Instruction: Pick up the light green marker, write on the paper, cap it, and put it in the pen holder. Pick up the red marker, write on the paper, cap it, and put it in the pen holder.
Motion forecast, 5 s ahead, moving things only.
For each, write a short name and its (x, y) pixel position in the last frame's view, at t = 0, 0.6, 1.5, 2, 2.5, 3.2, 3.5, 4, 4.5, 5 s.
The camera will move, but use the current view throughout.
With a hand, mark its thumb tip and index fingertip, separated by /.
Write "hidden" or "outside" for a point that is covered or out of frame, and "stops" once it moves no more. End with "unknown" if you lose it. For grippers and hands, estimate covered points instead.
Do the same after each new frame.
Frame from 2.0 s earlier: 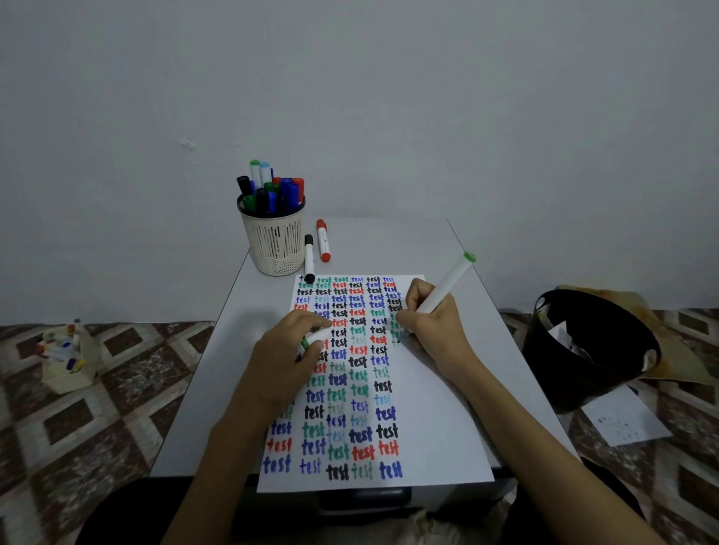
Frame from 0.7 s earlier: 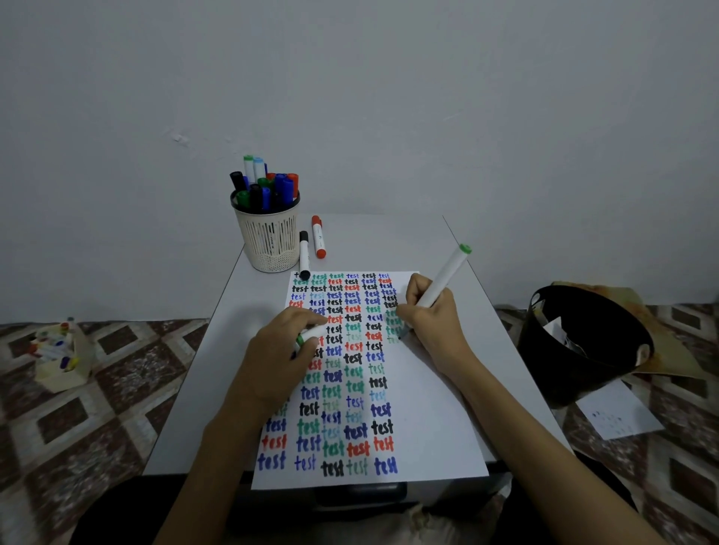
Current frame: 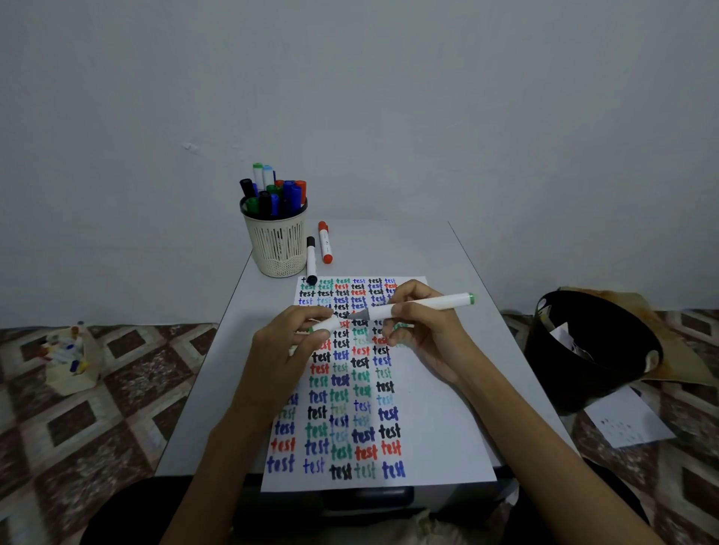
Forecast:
light green marker with white barrel: (416, 306) (383, 316) (364, 329) (342, 314) (289, 101) (253, 172) (245, 175) stops
white marker cap with green end: (324, 326) (320, 327) (315, 333) (303, 312) (297, 53) (249, 145) (238, 155) stops
red marker with white barrel: (325, 242) (325, 242) (325, 242) (325, 242) (325, 242) (325, 242) (325, 242) (346, 241) (372, 258) (348, 304)
red marker cap: (328, 258) (328, 258) (328, 258) (328, 258) (328, 258) (328, 258) (328, 258) (332, 267) (337, 279) (326, 298)
left hand: (322, 327)/(329, 309) (328, 330)/(330, 312) (326, 335)/(324, 318) (311, 317)/(305, 290) (310, 324)/(305, 297) (307, 327)/(306, 295) (309, 327)/(306, 296) (313, 326)/(307, 299) (320, 329)/(306, 305) (330, 326)/(343, 311)
right hand: (390, 311)/(392, 304) (381, 318)/(368, 312) (374, 327)/(368, 322) (333, 320)/(329, 307) (294, 105)/(318, 39) (267, 156)/(255, 132) (324, 183)/(313, 161) (338, 254)/(348, 244) (400, 226)/(392, 240) (320, 316)/(322, 314)

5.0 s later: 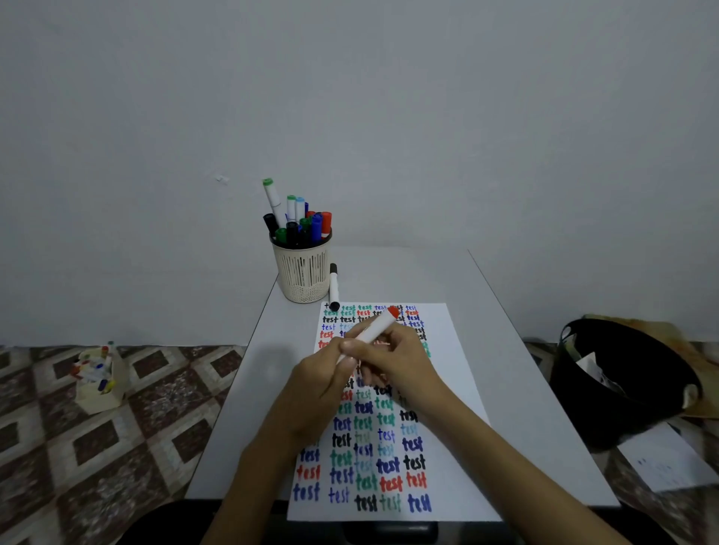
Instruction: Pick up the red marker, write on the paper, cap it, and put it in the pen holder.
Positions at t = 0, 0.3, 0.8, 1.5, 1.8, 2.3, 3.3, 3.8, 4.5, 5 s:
red marker with white barrel: (371, 331) (367, 328) (368, 324) (463, 338) (462, 349) (462, 343) (467, 342) (465, 342) (483, 338) (429, 346)
red marker cap: (350, 325) (343, 339) (329, 366) (342, 370) (343, 378) (344, 372) (345, 372) (345, 372) (342, 371) (352, 361)
left hand: (354, 353)/(366, 338) (350, 349)/(365, 330) (355, 351)/(364, 337) (345, 372)/(364, 358) (349, 377)/(366, 367) (347, 372)/(364, 364) (349, 371)/(366, 365) (350, 370)/(365, 366) (347, 376)/(359, 352) (356, 368)/(358, 339)
right hand: (344, 343)/(346, 340) (342, 338)/(343, 339) (348, 336)/(351, 333) (420, 348)/(446, 348) (424, 368)/(443, 361) (425, 360)/(439, 355) (428, 357)/(443, 353) (428, 355)/(449, 355) (435, 332)/(462, 339) (426, 348)/(418, 339)

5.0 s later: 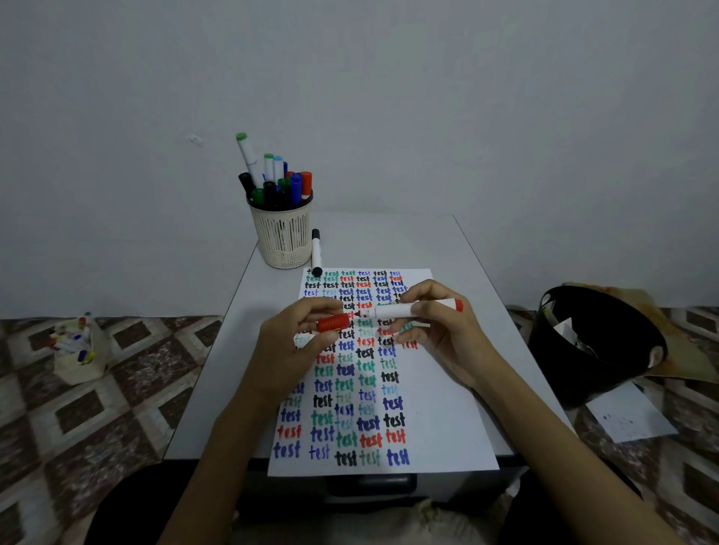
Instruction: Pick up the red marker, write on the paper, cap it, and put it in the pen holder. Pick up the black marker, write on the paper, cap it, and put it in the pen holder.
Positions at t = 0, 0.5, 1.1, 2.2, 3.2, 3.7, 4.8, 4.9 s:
red marker with white barrel: (411, 309) (380, 330) (363, 325) (269, 173) (364, 258) (350, 295) (449, 305) (445, 302)
red marker cap: (333, 323) (332, 326) (323, 323) (259, 152) stops
black marker with white barrel: (316, 252) (316, 252) (316, 252) (316, 252) (363, 258) (350, 295) (449, 305) (445, 302)
black marker cap: (317, 271) (317, 271) (317, 271) (317, 271) (332, 282) hidden (328, 338) (327, 337)
left hand: (338, 331)/(339, 302) (339, 335)/(340, 309) (336, 327)/(334, 306) (323, 322)/(315, 288) (339, 314)/(309, 275) (333, 316)/(345, 294) (329, 340)/(350, 332) (325, 339)/(348, 329)
right hand: (408, 310)/(400, 302) (371, 344)/(369, 321) (351, 329)/(349, 327) (270, 149)/(263, 135) (382, 226)/(379, 241) (326, 298)/(334, 305) (402, 309)/(425, 312) (402, 311)/(428, 312)

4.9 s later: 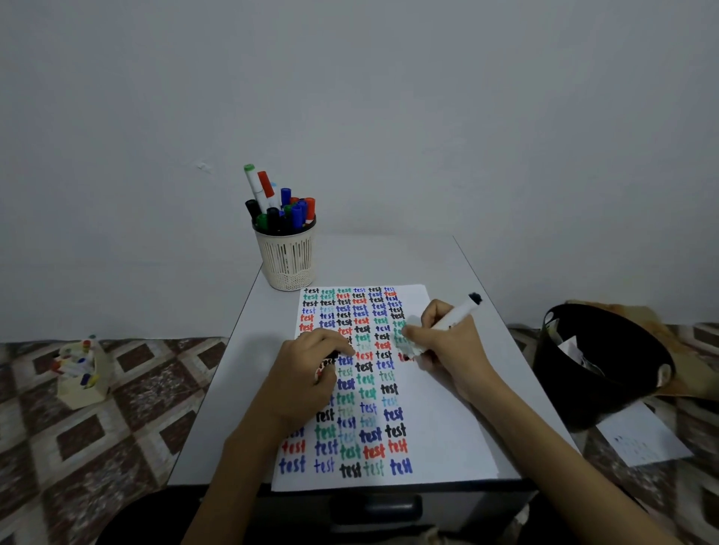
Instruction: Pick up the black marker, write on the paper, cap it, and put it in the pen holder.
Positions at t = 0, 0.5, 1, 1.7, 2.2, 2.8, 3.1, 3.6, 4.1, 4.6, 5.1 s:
black marker with white barrel: (446, 323) (438, 329) (438, 329) (445, 328) (448, 327) (446, 327) (462, 324) (413, 332) (390, 346) (372, 354) (364, 351)
black marker cap: (330, 358) (331, 355) (331, 355) (332, 357) (332, 356) (335, 350) (337, 348) (340, 343) (342, 350) (330, 353) (324, 349)
left hand: (328, 361)/(351, 351) (323, 367)/(349, 351) (320, 367)/(349, 355) (321, 365)/(350, 353) (320, 364)/(350, 354) (320, 364)/(350, 353) (325, 351)/(341, 329) (337, 342)/(346, 324) (342, 358)/(339, 333) (337, 359)/(340, 340) (338, 353)/(338, 335)
right hand: (403, 332)/(429, 333) (401, 346)/(418, 341) (400, 349)/(421, 343) (408, 348)/(424, 342) (411, 346)/(431, 342) (412, 348)/(428, 342) (418, 317)/(441, 319) (402, 338)/(406, 327) (383, 355)/(383, 337) (369, 357)/(368, 343) (361, 349)/(357, 344)

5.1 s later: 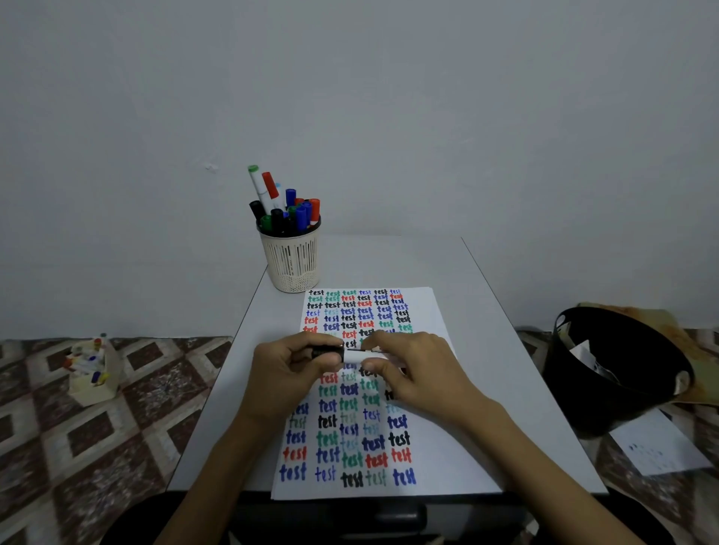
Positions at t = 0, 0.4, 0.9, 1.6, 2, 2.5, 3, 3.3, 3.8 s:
black marker with white barrel: (368, 356) (351, 296) (293, 148) (285, 187) (272, 188) stops
black marker cap: (327, 354) (327, 292) (299, 111) (279, 161) (256, 165) stops
paper covered in colorful writing: (377, 382) (377, 382) (377, 382) (377, 382) (377, 382) (377, 382) (377, 377) (377, 362) (379, 319)
left hand: (341, 358)/(341, 340) (323, 336)/(309, 305) (327, 340)/(320, 314) (330, 341)/(321, 315) (318, 342)/(309, 318) (326, 502)/(324, 386) (329, 502)/(331, 399) (333, 489)/(332, 387) (351, 407)/(328, 332)
right hand: (364, 354)/(362, 348) (349, 298)/(347, 289) (295, 140)/(304, 95) (281, 195)/(281, 137) (360, 248)/(383, 191) (442, 507)/(429, 375) (449, 506)/(426, 427) (450, 487)/(428, 414) (433, 399)/(421, 346)

